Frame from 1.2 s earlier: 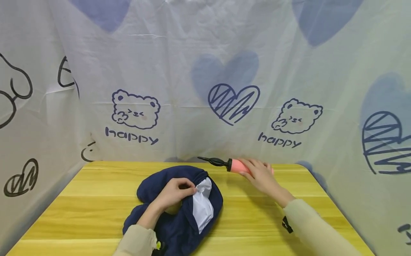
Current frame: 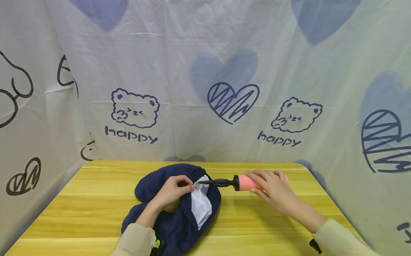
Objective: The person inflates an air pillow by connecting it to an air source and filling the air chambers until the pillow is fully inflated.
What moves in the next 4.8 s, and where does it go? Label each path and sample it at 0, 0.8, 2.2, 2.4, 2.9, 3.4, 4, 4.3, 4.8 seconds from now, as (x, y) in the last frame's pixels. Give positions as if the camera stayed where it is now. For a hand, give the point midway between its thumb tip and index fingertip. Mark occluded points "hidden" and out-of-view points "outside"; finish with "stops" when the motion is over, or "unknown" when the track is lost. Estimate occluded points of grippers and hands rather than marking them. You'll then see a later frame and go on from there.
navy U-shaped inflatable neck pillow: (181, 215) (181, 216) (179, 215) (179, 214) (179, 215) (179, 215) (177, 215) (177, 217) (160, 181)
pink hand pump with black nozzle: (245, 183) (244, 186) (239, 189) (239, 190) (238, 189) (237, 188) (237, 188) (235, 186) (229, 182)
left hand: (194, 184) (194, 185) (189, 185) (190, 186) (189, 185) (188, 185) (189, 179) (194, 175) (210, 175)
right hand: (244, 178) (243, 182) (238, 185) (237, 185) (236, 184) (236, 184) (235, 185) (234, 184) (228, 180)

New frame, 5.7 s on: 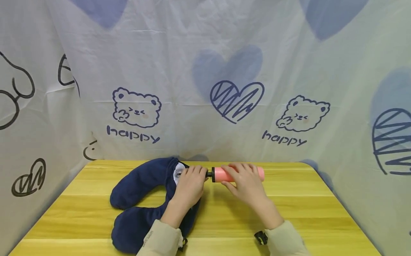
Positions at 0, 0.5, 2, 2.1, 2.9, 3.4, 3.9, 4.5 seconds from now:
navy U-shaped inflatable neck pillow: (154, 178) (153, 176) (138, 212) (142, 212) (143, 213) (138, 212) (136, 212) (143, 213)
pink hand pump with black nozzle: (220, 174) (220, 173) (236, 167) (230, 169) (222, 174) (232, 169) (238, 168) (221, 173)
left hand: (205, 173) (204, 172) (197, 167) (201, 169) (204, 172) (199, 169) (198, 168) (206, 173)
right hand: (220, 172) (217, 170) (233, 164) (227, 166) (218, 171) (229, 167) (235, 165) (217, 170)

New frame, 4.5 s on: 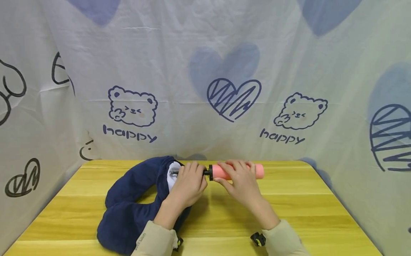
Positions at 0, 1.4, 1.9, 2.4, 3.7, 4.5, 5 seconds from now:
navy U-shaped inflatable neck pillow: (139, 213) (135, 212) (139, 211) (137, 210) (140, 210) (136, 210) (126, 207)
pink hand pump with black nozzle: (218, 172) (226, 172) (218, 173) (220, 172) (219, 173) (222, 171) (235, 165)
left hand: (203, 171) (199, 171) (204, 172) (201, 171) (204, 172) (200, 170) (190, 165)
right hand: (215, 169) (222, 168) (214, 171) (217, 169) (215, 170) (219, 168) (232, 163)

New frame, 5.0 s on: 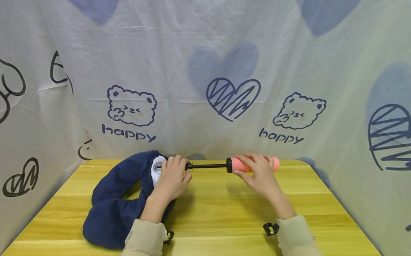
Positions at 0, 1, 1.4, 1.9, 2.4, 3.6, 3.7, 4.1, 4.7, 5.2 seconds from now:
navy U-shaped inflatable neck pillow: (125, 207) (137, 210) (136, 210) (126, 208) (135, 209) (129, 208) (126, 207) (124, 207) (137, 210) (135, 208)
pink hand pump with black nozzle: (234, 165) (218, 172) (221, 171) (231, 166) (220, 171) (227, 169) (230, 167) (231, 167) (217, 175) (220, 172)
left hand: (189, 165) (203, 171) (200, 170) (190, 166) (200, 170) (194, 168) (191, 167) (191, 166) (202, 173) (200, 170)
right hand: (231, 163) (214, 170) (218, 168) (227, 164) (216, 169) (224, 166) (227, 165) (228, 164) (213, 172) (217, 169)

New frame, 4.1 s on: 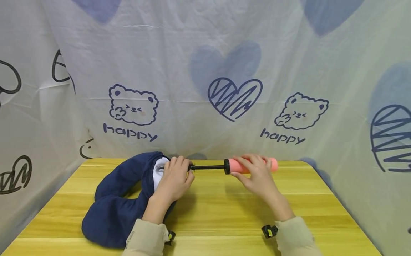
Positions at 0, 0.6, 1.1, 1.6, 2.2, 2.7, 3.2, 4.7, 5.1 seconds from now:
navy U-shaped inflatable neck pillow: (125, 206) (138, 208) (136, 207) (127, 204) (137, 207) (140, 208) (135, 207) (139, 209) (139, 207)
pink hand pump with black nozzle: (232, 166) (218, 175) (221, 172) (234, 166) (222, 174) stops
left hand: (192, 166) (203, 173) (201, 170) (192, 165) (202, 172) (204, 173) (200, 170) (205, 174) (203, 171)
right hand: (230, 164) (214, 172) (218, 169) (232, 164) (219, 170) (216, 171) (221, 168) stops

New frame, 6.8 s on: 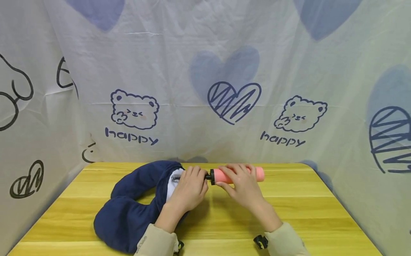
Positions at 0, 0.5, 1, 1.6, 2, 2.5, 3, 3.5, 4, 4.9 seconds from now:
navy U-shaped inflatable neck pillow: (138, 211) (138, 210) (130, 210) (134, 211) (138, 212) (138, 211) (131, 210) (124, 208) (136, 212) (134, 211)
pink hand pump with black nozzle: (220, 176) (222, 174) (235, 170) (226, 175) (220, 178) (221, 176) (230, 171) (237, 168) (219, 176) (225, 172)
left hand: (205, 176) (203, 173) (194, 170) (200, 174) (204, 178) (202, 174) (195, 171) (190, 169) (204, 176) (199, 172)
right hand: (216, 174) (220, 171) (233, 167) (224, 171) (217, 175) (218, 172) (227, 168) (234, 166) (216, 173) (222, 169)

